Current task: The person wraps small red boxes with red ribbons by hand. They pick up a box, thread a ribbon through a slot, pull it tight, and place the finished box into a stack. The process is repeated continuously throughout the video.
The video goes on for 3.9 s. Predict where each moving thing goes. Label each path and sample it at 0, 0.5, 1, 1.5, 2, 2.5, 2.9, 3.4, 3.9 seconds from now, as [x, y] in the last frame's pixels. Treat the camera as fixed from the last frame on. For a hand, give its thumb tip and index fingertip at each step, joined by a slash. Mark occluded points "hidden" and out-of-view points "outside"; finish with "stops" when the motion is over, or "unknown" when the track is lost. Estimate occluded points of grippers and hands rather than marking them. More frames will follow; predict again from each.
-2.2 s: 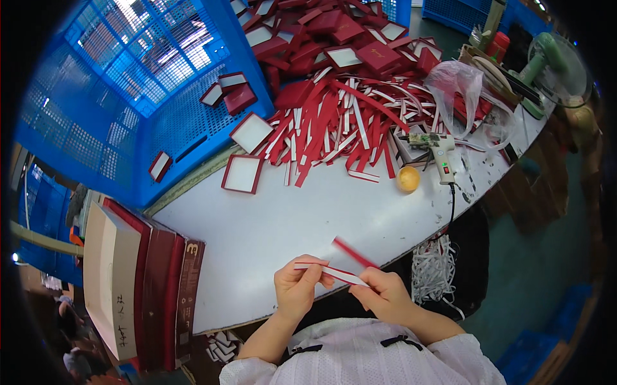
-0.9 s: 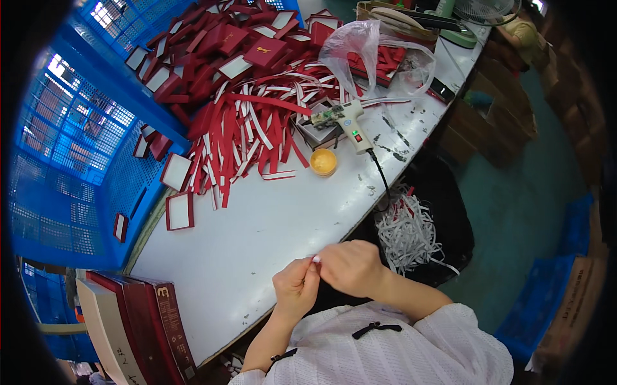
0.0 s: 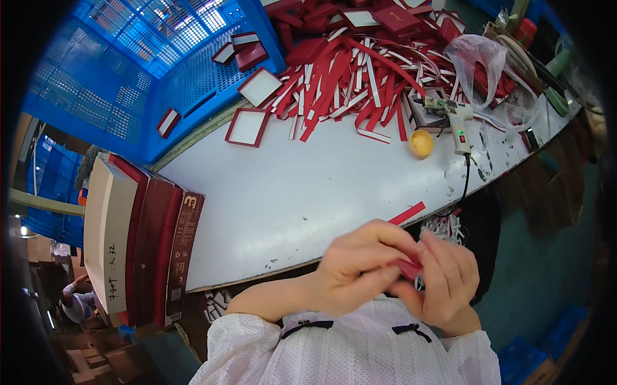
red ribbon strip: [405, 241] [484, 303] [427, 207] [399, 234] [387, 237] [387, 234] [389, 222] [379, 222] [402, 200]
red jewelry box lid: [247, 127] [254, 118] [364, 189] [347, 181] [363, 205] [358, 201] [349, 199] [368, 203] [384, 182]
left hand: [391, 270]/[413, 263] [257, 132]/[254, 136] [303, 184]/[336, 178] [329, 197]/[342, 178] [332, 210]/[360, 196] [360, 211]/[356, 191] [300, 192]/[318, 183] [324, 199]/[344, 187] [333, 173]/[355, 164]
right hand: [415, 271]/[427, 245] [507, 346]/[503, 348] [411, 211]/[422, 204] [408, 216]/[403, 228] [392, 242]/[401, 255] [399, 240]/[406, 249] [425, 223]/[421, 206] [416, 217]/[411, 204] [451, 208]/[448, 193]

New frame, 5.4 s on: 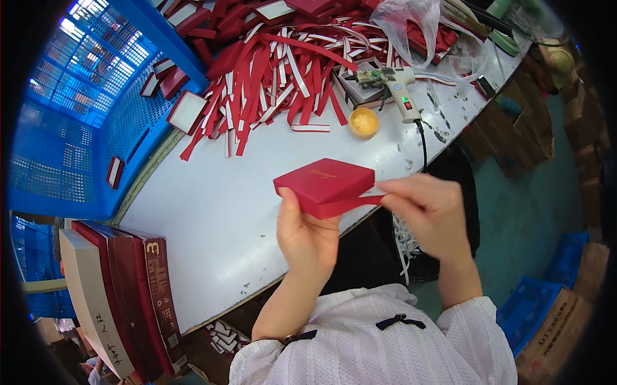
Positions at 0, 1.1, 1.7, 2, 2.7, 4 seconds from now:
red ribbon strip: [337, 207] [371, 237] [370, 241] hidden hidden hidden
red jewelry box lid: [324, 185] [339, 200] [344, 216] [321, 210] [326, 221] [66, 278]
left hand: [282, 187]/[307, 174] [307, 197]/[330, 186] [315, 201]/[345, 186] [274, 210]/[298, 189] [298, 220]/[289, 199] [64, 270]/[69, 256]
right hand: [387, 200]/[384, 188] [399, 202]/[409, 183] [378, 223]/[390, 196] [351, 208]/[338, 209] [323, 208]/[311, 217] [315, 225]/[316, 224]

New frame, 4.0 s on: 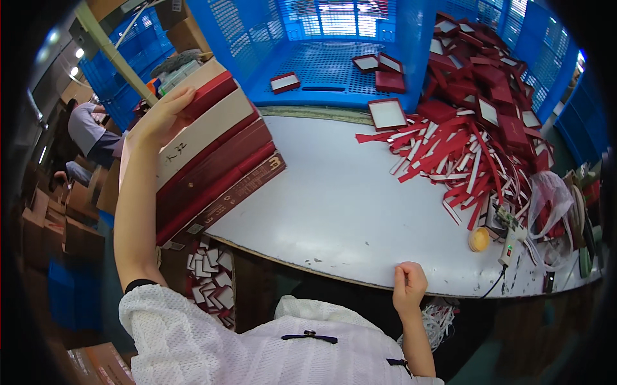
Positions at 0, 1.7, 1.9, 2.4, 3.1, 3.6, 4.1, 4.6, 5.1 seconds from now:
red ribbon strip: hidden hidden hidden hidden [458, 159] [444, 178] [453, 307] [465, 316] [456, 293]
white backing paper strip: hidden hidden hidden hidden hidden hidden [452, 309] [462, 320] [456, 292]
left hand: [191, 87]/[206, 85] [424, 263]/[436, 251] [438, 267]/[452, 254] [431, 144]/[435, 132] [446, 158]/[461, 158] [430, 179]/[449, 180] [386, 320]/[402, 325] [469, 272]/[467, 278] [450, 292]/[450, 291]
right hand: [400, 269]/[402, 269] [487, 253]/[486, 251] [471, 263]/[470, 260] [442, 277]/[440, 274] [431, 268]/[429, 263] [432, 277]/[435, 260] [495, 272]/[479, 271] [481, 293]/[491, 289] [458, 301]/[461, 301]

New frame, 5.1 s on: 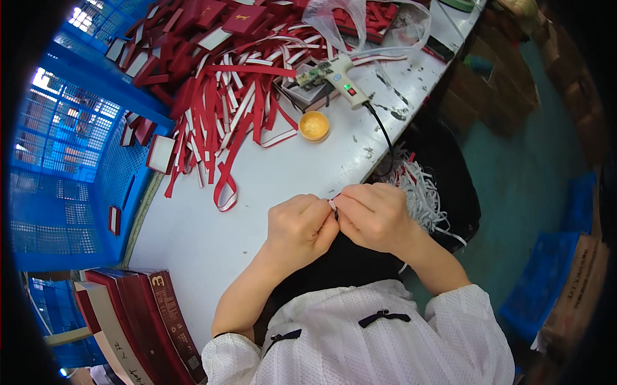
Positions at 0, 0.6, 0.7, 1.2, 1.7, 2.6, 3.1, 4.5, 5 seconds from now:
red ribbon strip: [334, 204] [277, 253] [273, 263] [357, 204] [364, 236] [310, 251] [306, 261] [308, 233] [292, 226]
white backing paper strip: [333, 204] [444, 187] [437, 196] hidden hidden hidden hidden hidden hidden
red jewelry box lid: [161, 154] [161, 154] [161, 154] [161, 154] [148, 158] [263, 221] [263, 235] [275, 230] [262, 212]
left hand: [328, 211]/[326, 211] [185, 281]/[185, 277] [186, 287]/[186, 284] [275, 227]/[274, 207] [152, 172]/[155, 167] [242, 233]/[258, 211] [237, 249]/[260, 223] [231, 245]/[241, 229] [224, 224]/[241, 208]
right hand: [346, 207]/[347, 204] [460, 190]/[456, 186] [447, 189]/[448, 185] [352, 243]/[349, 237] [369, 246]/[371, 266] [320, 260]/[333, 260] [322, 268]/[342, 272] [329, 215]/[315, 203] [342, 210]/[333, 198]

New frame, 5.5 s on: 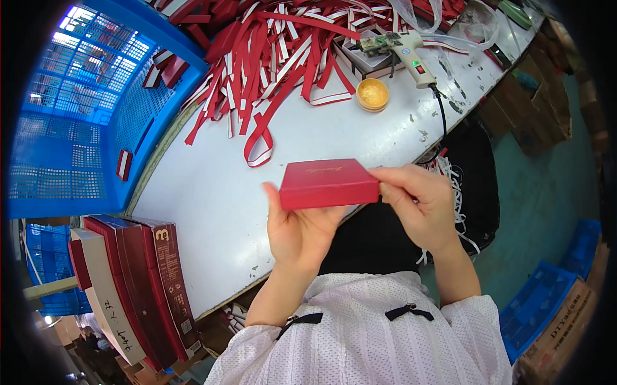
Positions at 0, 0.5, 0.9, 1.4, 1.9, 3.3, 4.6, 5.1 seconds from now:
red ribbon strip: [337, 196] [349, 203] [346, 207] [336, 204] [367, 224] hidden hidden hidden
red jewelry box lid: [328, 183] [313, 177] [313, 182] [319, 190] [328, 192] [288, 216] [62, 282] [62, 282]
red ribbon strip: [262, 124] [262, 124] [262, 124] [262, 124] [262, 124] [262, 124] [275, 164] [361, 182]
white backing paper strip: hidden hidden hidden hidden hidden hidden [274, 176] [327, 195]
left hand: [272, 182]/[306, 163] [294, 170]/[321, 160] [280, 178]/[312, 163] [262, 185]/[288, 177] [282, 185]/[314, 174] [327, 227]/[297, 180] [81, 263]/[74, 255] [305, 225]/[303, 221]
right hand: [384, 187]/[377, 173] [381, 216]/[377, 203] [376, 201]/[378, 188] [385, 183]/[381, 170] [398, 196]/[405, 174] [310, 213]/[317, 222] [281, 175]/[268, 147] [372, 230]/[370, 210]

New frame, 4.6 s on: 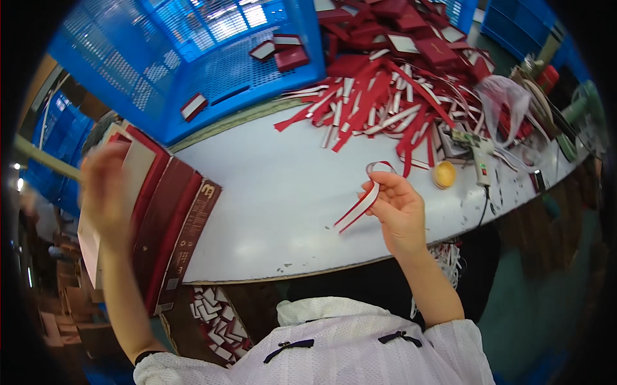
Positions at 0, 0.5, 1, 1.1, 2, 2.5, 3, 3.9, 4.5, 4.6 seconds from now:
red ribbon strip: [371, 191] [424, 232] [379, 243] [376, 243] [372, 239] [391, 251] [322, 270] [431, 277] [498, 311] [510, 326]
white backing paper strip: [366, 199] [393, 232] [369, 237] [366, 238] [366, 238] [415, 248] [419, 265] hidden hidden hidden
left hand: [123, 163]/[120, 149] [369, 247]/[368, 244] [356, 235]/[355, 230] [355, 240]/[354, 240] [364, 244]/[372, 247] [353, 251]/[359, 249] [212, 234]/[218, 236] [414, 280]/[431, 278] [260, 108]/[260, 102] [247, 98]/[239, 94]
right hand: [373, 201]/[372, 176] [417, 269]/[424, 253] [392, 250]/[382, 260] [387, 252]/[377, 262] [377, 257]/[382, 245] [437, 247]/[433, 248] [465, 270]/[465, 266] [421, 278]/[441, 260] [534, 285]/[525, 287] [551, 301]/[542, 311]

